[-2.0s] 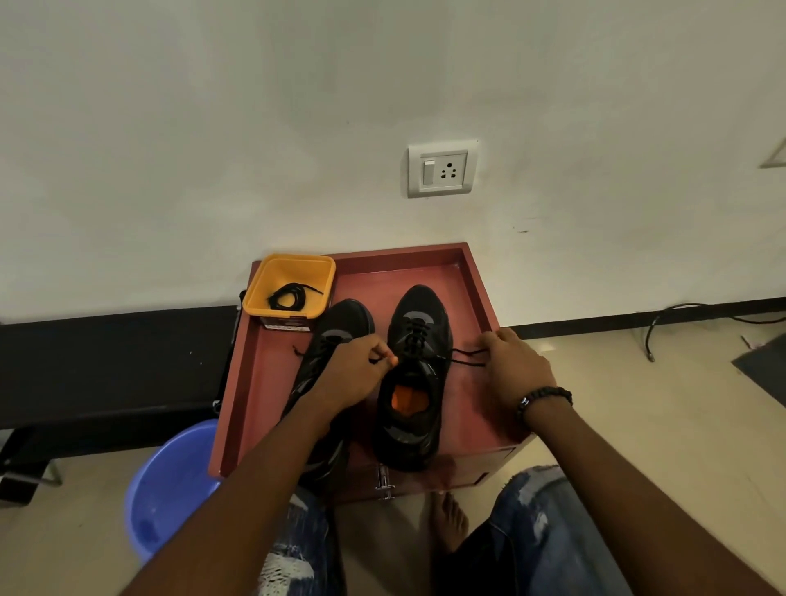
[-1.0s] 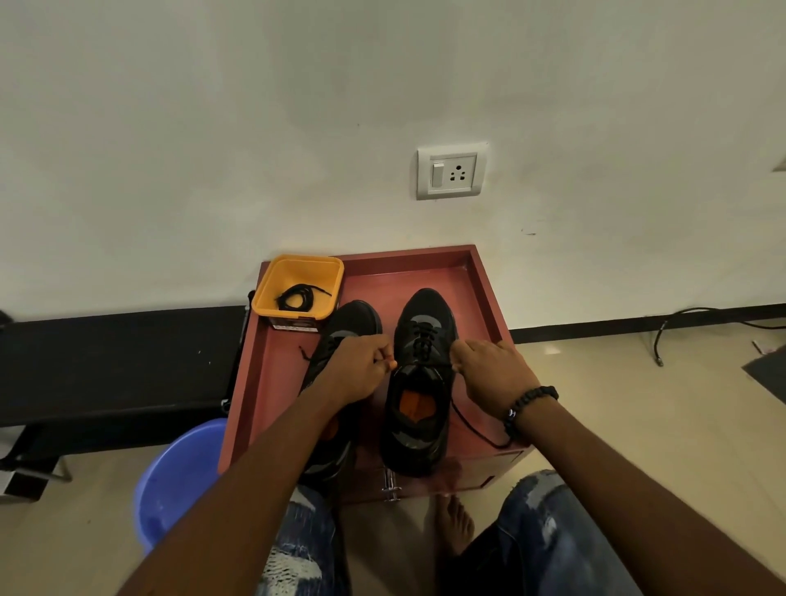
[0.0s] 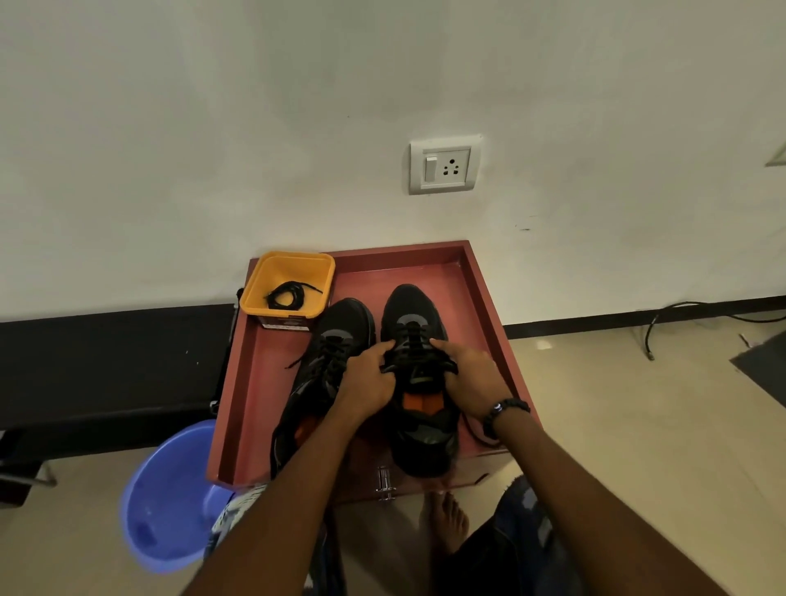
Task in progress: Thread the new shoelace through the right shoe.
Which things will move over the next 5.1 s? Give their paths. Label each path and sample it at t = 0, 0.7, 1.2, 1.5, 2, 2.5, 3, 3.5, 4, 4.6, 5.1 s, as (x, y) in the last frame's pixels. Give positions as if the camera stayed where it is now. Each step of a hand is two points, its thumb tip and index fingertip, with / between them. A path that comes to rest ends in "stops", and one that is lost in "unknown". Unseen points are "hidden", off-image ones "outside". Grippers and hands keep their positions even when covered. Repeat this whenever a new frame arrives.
black sneaker with orange insole: (419, 379) (408, 389) (410, 391) (409, 392) (414, 396) (413, 394) (421, 392) stops
black shoelace: (415, 351) (411, 361) (406, 360) (400, 359) (406, 363) (413, 360) (420, 358) (417, 368) (419, 369) (423, 359) (430, 340)
left hand: (388, 371)/(390, 336) (387, 374)/(382, 348) (402, 390)/(382, 351) (401, 394)/(387, 353) (396, 396)/(397, 363) (402, 371)/(394, 367) (411, 362)/(410, 360) (400, 383)/(390, 379) (372, 368)/(368, 378) (380, 353)/(370, 367) (419, 327)/(438, 322)
right hand: (450, 368)/(432, 338) (454, 368)/(457, 378) (412, 403)/(409, 387) (404, 405)/(421, 368) (419, 379)/(410, 372) (417, 391)/(422, 360) (433, 367)/(436, 371) (455, 377)/(451, 380) (482, 378)/(483, 383) (491, 357)/(486, 369) (442, 323)/(429, 318)

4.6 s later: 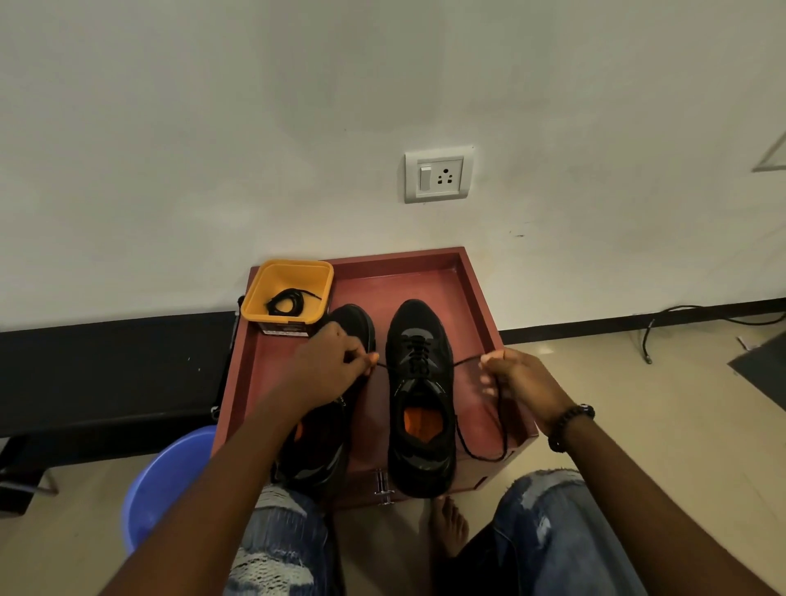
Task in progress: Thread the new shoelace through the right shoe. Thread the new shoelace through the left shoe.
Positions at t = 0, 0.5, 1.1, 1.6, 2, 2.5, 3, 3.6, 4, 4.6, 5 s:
black sneaker with orange insole: (421, 397) (421, 397) (421, 397) (421, 397) (421, 397) (421, 397) (421, 397) (414, 395) (416, 394) (421, 371) (423, 369)
black shoelace: (420, 362) (425, 344) (421, 342) (415, 350) (424, 352) (424, 356) (418, 371) (416, 372) (416, 348) stops
black shoelace: (327, 364) (327, 364) (327, 364) (327, 364) (327, 364) (327, 364) (327, 364) (327, 364) (327, 364) (327, 364) (310, 376)
left hand: (378, 357)/(368, 370) (415, 331)/(433, 326) (419, 340)/(433, 342) (420, 338)/(418, 341) (424, 349)/(432, 345) (400, 356)/(398, 360) (356, 375)/(350, 382) (402, 392)/(379, 372) (404, 410)/(397, 384) (313, 388)/(308, 368) (302, 403)/(300, 387)
right hand: (486, 360)/(481, 371) (437, 326)/(424, 322) (422, 341)/(417, 326) (423, 360)/(417, 350) (424, 352)/(425, 344) (445, 344)/(440, 340) (474, 364)/(473, 355) (438, 374)/(449, 373) (435, 413)/(436, 369) (418, 350)/(424, 323) (303, 391)/(307, 374)

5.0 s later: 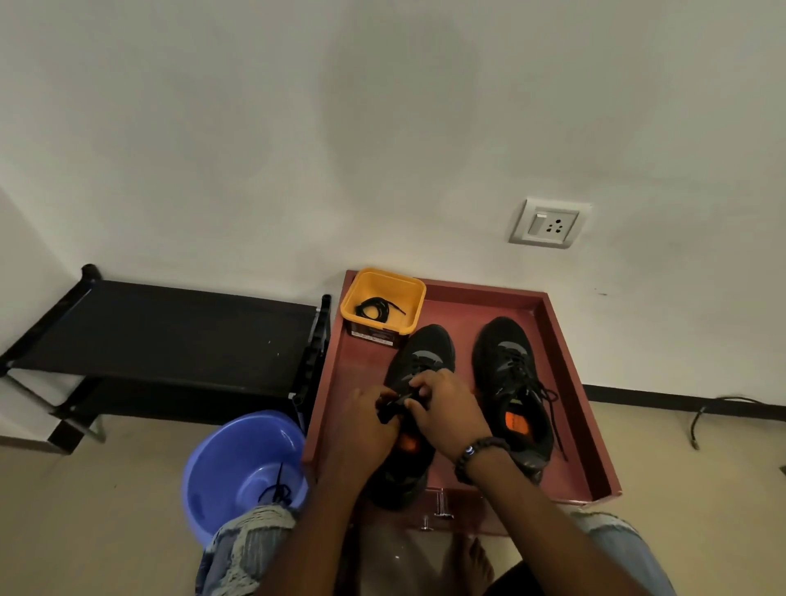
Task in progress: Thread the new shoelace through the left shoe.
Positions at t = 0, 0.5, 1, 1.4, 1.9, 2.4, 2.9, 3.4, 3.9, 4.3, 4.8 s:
black sneaker with orange insole: (409, 414) (421, 425) (429, 429) (427, 428) (427, 432) (431, 425) (428, 423) stops
black shoelace: (411, 385) (429, 386) (432, 392) (429, 394) (428, 396) (454, 375) (448, 393) (453, 367) (435, 380) stops
left hand: (399, 408)/(397, 392) (426, 408)/(428, 387) (428, 410)/(435, 393) (422, 411)/(431, 405) (423, 415)/(432, 398) (428, 412)/(431, 386) (429, 411)/(431, 385) (429, 400)/(430, 380) (426, 407)/(419, 387) (426, 403)/(420, 394) (426, 402)/(424, 392)
right hand: (407, 397)/(410, 382) (443, 396)/(437, 402) (447, 404)/(441, 399) (447, 406)/(442, 395) (450, 400)/(447, 391) (473, 332)/(479, 340) (447, 420)/(451, 399) (498, 340)/(512, 323) (436, 392)/(430, 381) (431, 387)/(435, 379) (430, 388)/(432, 385)

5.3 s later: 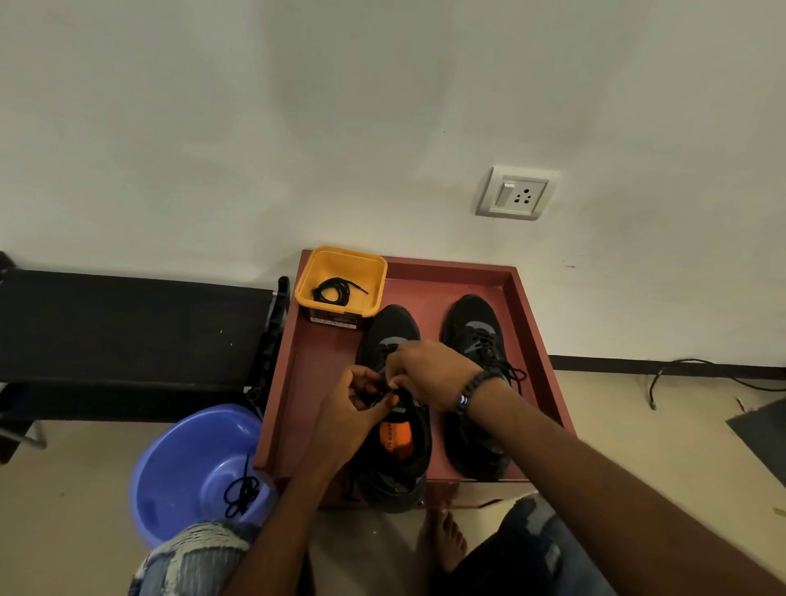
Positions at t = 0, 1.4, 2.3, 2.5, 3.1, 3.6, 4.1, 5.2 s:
black shoelace: (389, 372) (416, 350) (413, 354) (425, 360) (406, 361) (404, 368) (404, 361) (418, 367)
left hand: (397, 398)/(380, 378) (396, 395)/(377, 379) (393, 395)/(383, 382) (393, 396)/(384, 383) (399, 396)/(393, 367) (400, 392)/(393, 366) (395, 396)/(393, 364) (383, 397)/(386, 365)
right hand: (395, 374)/(393, 381) (451, 302)/(451, 304) (423, 310)/(421, 316) (482, 296)/(488, 292) (408, 375)/(409, 374) (412, 372)/(416, 375) (403, 366)/(412, 371) (437, 335)/(431, 339)

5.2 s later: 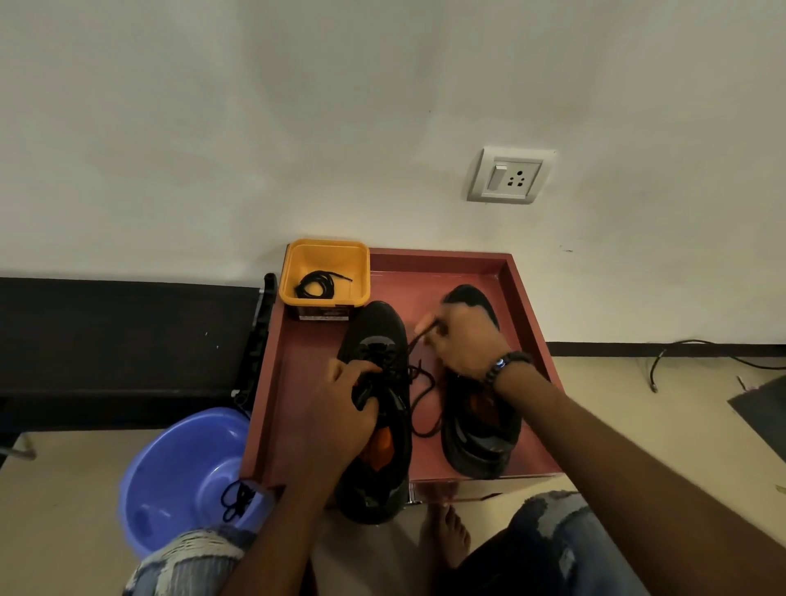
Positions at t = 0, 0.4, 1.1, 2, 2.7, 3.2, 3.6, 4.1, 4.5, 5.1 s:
black shoelace: (410, 364) (411, 361) (413, 355) (384, 372) (373, 366) (377, 375) (372, 374) (385, 370) (399, 350) (387, 346)
left hand: (375, 397)/(377, 363) (378, 397)/(379, 364) (381, 402)/(381, 373) (388, 394)/(371, 375) (375, 397)/(356, 373) (373, 392)/(360, 379) stops
right hand: (429, 330)/(423, 334) (422, 342)/(430, 304) (466, 296)/(466, 273) (388, 376)/(407, 392) (376, 361)/(383, 358) (370, 360)/(367, 366) (365, 376)/(378, 372) (377, 364)/(368, 322) (407, 292)/(399, 296) (400, 309)/(394, 315)

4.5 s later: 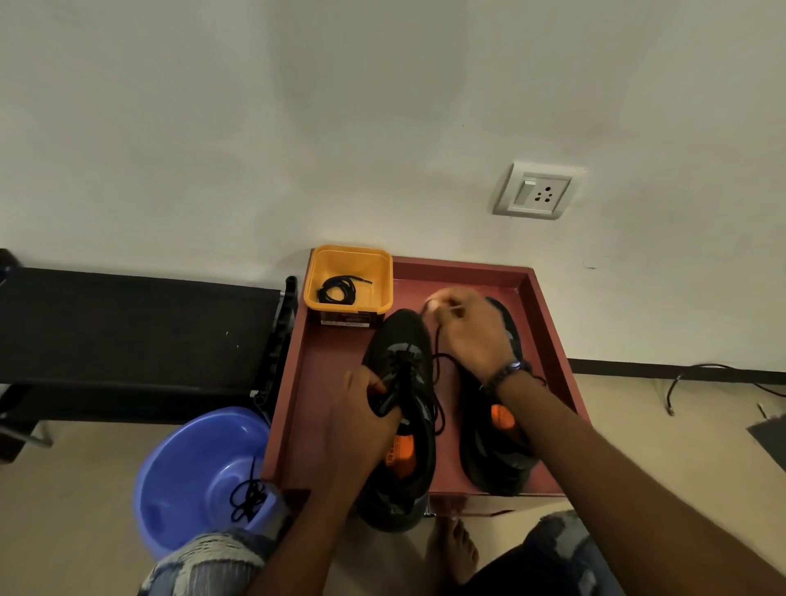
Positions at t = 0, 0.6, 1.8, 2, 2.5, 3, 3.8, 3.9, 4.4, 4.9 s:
black shoelace: (424, 360) (412, 356) (405, 371) (401, 374) (411, 372) (398, 368) (414, 361) (408, 366) (423, 346) (418, 347)
left hand: (400, 405)/(386, 393) (398, 403)/(386, 390) (400, 394)/(386, 372) (399, 399)/(392, 372) (402, 395)/(394, 365) (405, 399)/(390, 373) (406, 403)/(395, 377) (405, 399)/(395, 377) (395, 393)/(388, 367) (396, 395)/(390, 371)
right hand: (434, 303)/(425, 306) (426, 320)/(419, 325) (405, 377)/(407, 377) (403, 381)/(406, 383) (419, 369)/(413, 376) (411, 363)/(398, 363) (414, 351)/(413, 329) (407, 360)/(387, 336) (438, 317)/(438, 308) (432, 307)/(423, 289)

